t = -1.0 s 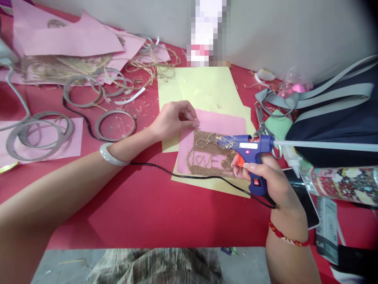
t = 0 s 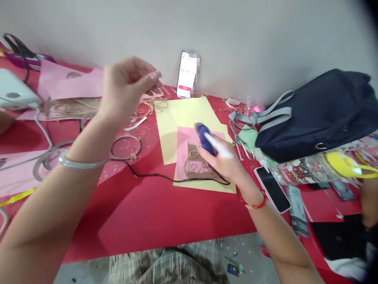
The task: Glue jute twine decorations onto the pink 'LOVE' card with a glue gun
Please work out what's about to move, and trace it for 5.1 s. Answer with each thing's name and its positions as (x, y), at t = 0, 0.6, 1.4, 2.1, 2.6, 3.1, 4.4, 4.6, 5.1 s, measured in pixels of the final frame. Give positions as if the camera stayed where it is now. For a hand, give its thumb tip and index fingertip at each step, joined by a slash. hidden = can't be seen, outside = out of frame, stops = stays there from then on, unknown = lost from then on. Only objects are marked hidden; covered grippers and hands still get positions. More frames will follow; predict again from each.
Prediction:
blue hot glue gun: (206, 139) (162, 129) stops
left hand: (168, 76)/(163, 83) (184, 129)/(192, 126) (198, 148)/(203, 147) (196, 156)/(196, 154) stops
right hand: (196, 148)/(201, 148) (194, 126)/(197, 134) (207, 146)/(209, 149) (201, 150)/(204, 153) (199, 152)/(204, 155) (200, 151)/(206, 152) (200, 154)/(210, 155) stops

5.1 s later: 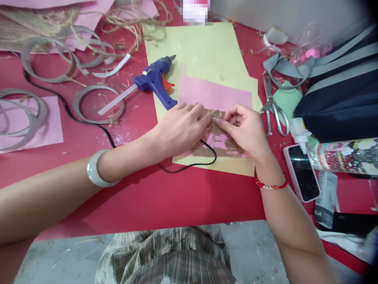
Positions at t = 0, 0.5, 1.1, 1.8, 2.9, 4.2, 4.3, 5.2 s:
right hand: (212, 119)/(226, 124) (209, 118)/(225, 124) (211, 119)/(224, 124) (214, 115)/(228, 122) (274, 190)/(324, 184) (295, 153)/(240, 180) (320, 133)/(245, 173) unknown

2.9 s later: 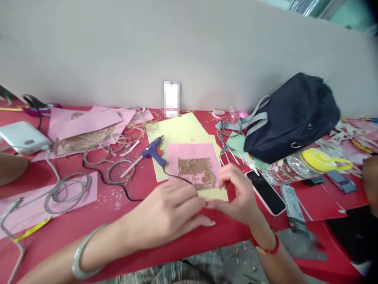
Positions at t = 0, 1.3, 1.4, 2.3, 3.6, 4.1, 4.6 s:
left hand: (207, 213)/(203, 203) (208, 176)/(201, 184) (211, 167)/(208, 175) (206, 138)/(199, 159) (165, 107)/(174, 130) (170, 108)/(171, 130) (171, 109)/(181, 111)
right hand: (205, 197)/(223, 190) (205, 180)/(202, 200) (211, 171)/(202, 195) (206, 140)/(209, 168) (174, 113)/(187, 140) (170, 116)/(181, 140) (180, 109)/(192, 140)

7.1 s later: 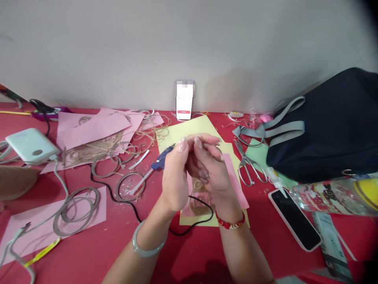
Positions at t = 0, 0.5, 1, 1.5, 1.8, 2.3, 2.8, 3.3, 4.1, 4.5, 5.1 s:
long jute twine strand: (154, 132) (154, 132) (154, 132) (154, 132) (154, 132) (154, 132) (154, 132) (154, 132) (154, 132) (154, 132) (162, 138)
left hand: (185, 134)/(217, 145) (195, 138)/(197, 148) (189, 132)/(190, 149) (196, 135)/(200, 142) (191, 138)/(192, 151) (193, 133)/(194, 141) (201, 144)/(200, 152) (237, 172)/(236, 122) (136, 142)/(138, 137) (140, 150)/(138, 151) (152, 128)/(150, 128)
right hand: (192, 139)/(200, 168) (193, 142)/(211, 165) (191, 137)/(203, 165) (194, 136)/(206, 162) (192, 139)/(204, 165) (203, 134)/(208, 166) (232, 137)/(234, 140) (208, 134)/(196, 110) (197, 162)/(198, 159) (237, 170)/(243, 164) (237, 165)/(244, 160)

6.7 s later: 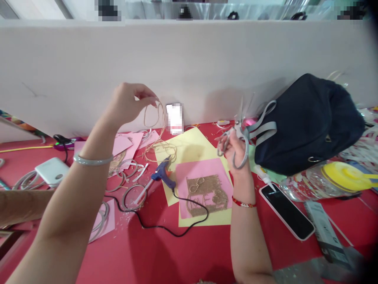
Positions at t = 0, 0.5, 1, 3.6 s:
grey-handled scissors: (238, 133) (203, 139) (228, 137) hidden
long jute twine strand: (158, 133) (173, 151) (174, 148) (170, 145)
left hand: (155, 99)/(156, 101) (185, 141)/(183, 136) (150, 146)/(147, 134) (173, 127)/(167, 124)
right hand: (227, 130)/(223, 140) (182, 145)/(193, 148) (207, 137)/(214, 142) unknown

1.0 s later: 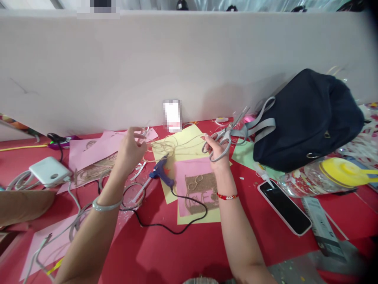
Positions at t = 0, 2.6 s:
left hand: (147, 144)/(143, 132) (170, 124)/(163, 121)

